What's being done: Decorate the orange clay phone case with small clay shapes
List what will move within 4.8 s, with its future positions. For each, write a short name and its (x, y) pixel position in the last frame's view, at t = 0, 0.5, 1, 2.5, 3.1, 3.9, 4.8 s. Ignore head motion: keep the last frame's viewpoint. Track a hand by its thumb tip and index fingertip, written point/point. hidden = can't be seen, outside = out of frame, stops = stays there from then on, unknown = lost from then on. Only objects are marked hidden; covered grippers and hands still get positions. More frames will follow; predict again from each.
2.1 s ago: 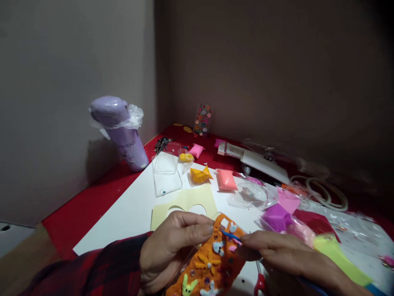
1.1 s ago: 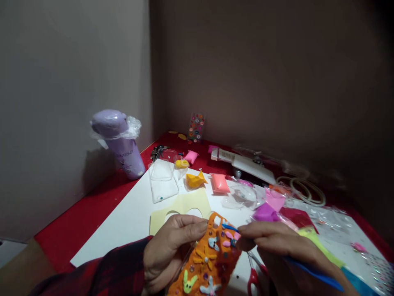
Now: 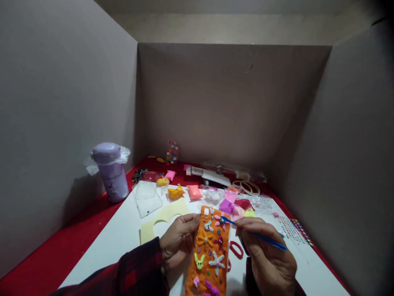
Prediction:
orange clay decorated phone case: (209, 252) (208, 261) (208, 263) (208, 265) stops
blue sculpting tool: (253, 233) (243, 243) (239, 245) (237, 244) (239, 245) stops
left hand: (205, 217)/(214, 222) (206, 224)/(212, 227) (206, 227)/(212, 229) (207, 227)/(213, 230) (208, 228)/(214, 232) stops
right hand: (247, 236)/(247, 231) (238, 244)/(236, 246) (234, 246)/(232, 246) (231, 246)/(228, 241) (234, 245)/(231, 243) stops

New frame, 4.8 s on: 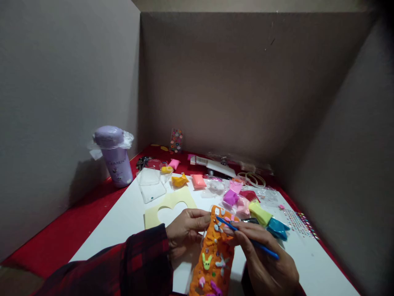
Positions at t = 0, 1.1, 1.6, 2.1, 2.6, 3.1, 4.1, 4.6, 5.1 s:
blue sculpting tool: (247, 238) (246, 240) (246, 241) (247, 241) (247, 241) (248, 240) (249, 241) (262, 237) (264, 238)
right hand: (240, 235)/(239, 232) (239, 238)/(236, 237) (239, 239)/(236, 236) (239, 240)/(237, 237) (239, 239)/(237, 237) (241, 237)/(239, 236) (240, 238)/(238, 235) (252, 235)/(253, 232) (254, 232)/(257, 233)

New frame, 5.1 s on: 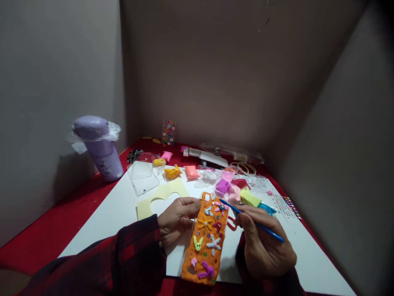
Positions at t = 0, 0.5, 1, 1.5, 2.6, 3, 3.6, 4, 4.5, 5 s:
blue sculpting tool: (251, 220) (255, 215) (238, 223) (238, 225) (238, 226) (236, 225) (242, 221) (237, 221) (239, 222) (242, 221)
right hand: (243, 216)/(245, 216) (247, 211)/(250, 210) (230, 221)/(229, 220) (230, 221)/(226, 220) (234, 224)/(229, 224) (230, 224)/(227, 221) (238, 219)/(235, 216) (233, 220)/(230, 218) (233, 219)/(230, 217) (237, 217)/(234, 215)

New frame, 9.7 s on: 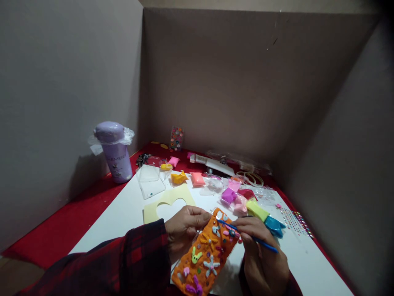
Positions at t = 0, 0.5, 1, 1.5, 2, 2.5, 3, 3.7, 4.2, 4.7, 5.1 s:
orange clay decorated phone case: (206, 253) (206, 243) (198, 224) (197, 216) (206, 217) (210, 215) (210, 217) (213, 224) stops
blue sculpting tool: (247, 236) (259, 238) (258, 229) (255, 232) (240, 227) (238, 230) (239, 232) (241, 226) (243, 231) stops
left hand: (213, 214)/(215, 223) (210, 207)/(216, 214) (197, 195)/(199, 198) (193, 188)/(192, 192) (199, 186)/(198, 191) (201, 192)/(206, 195) (201, 195)/(202, 198) (207, 200)/(206, 206) (205, 197)/(205, 203) stops
right hand: (243, 228)/(236, 230) (254, 233)/(249, 231) (258, 228)/(253, 222) (259, 227)/(246, 230) (228, 220)/(222, 209) (228, 214)/(227, 217) (229, 211)/(226, 215) (230, 211)/(230, 215) (233, 208)/(230, 214) stops

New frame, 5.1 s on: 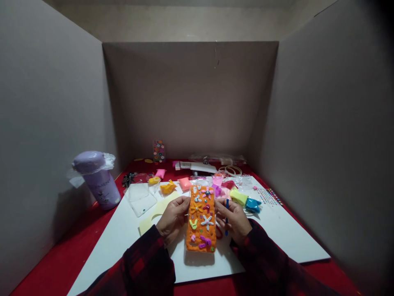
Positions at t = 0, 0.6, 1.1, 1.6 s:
right hand: (215, 201)/(215, 206) (227, 193)/(221, 201) (216, 201)/(215, 207) (218, 199)/(221, 204)

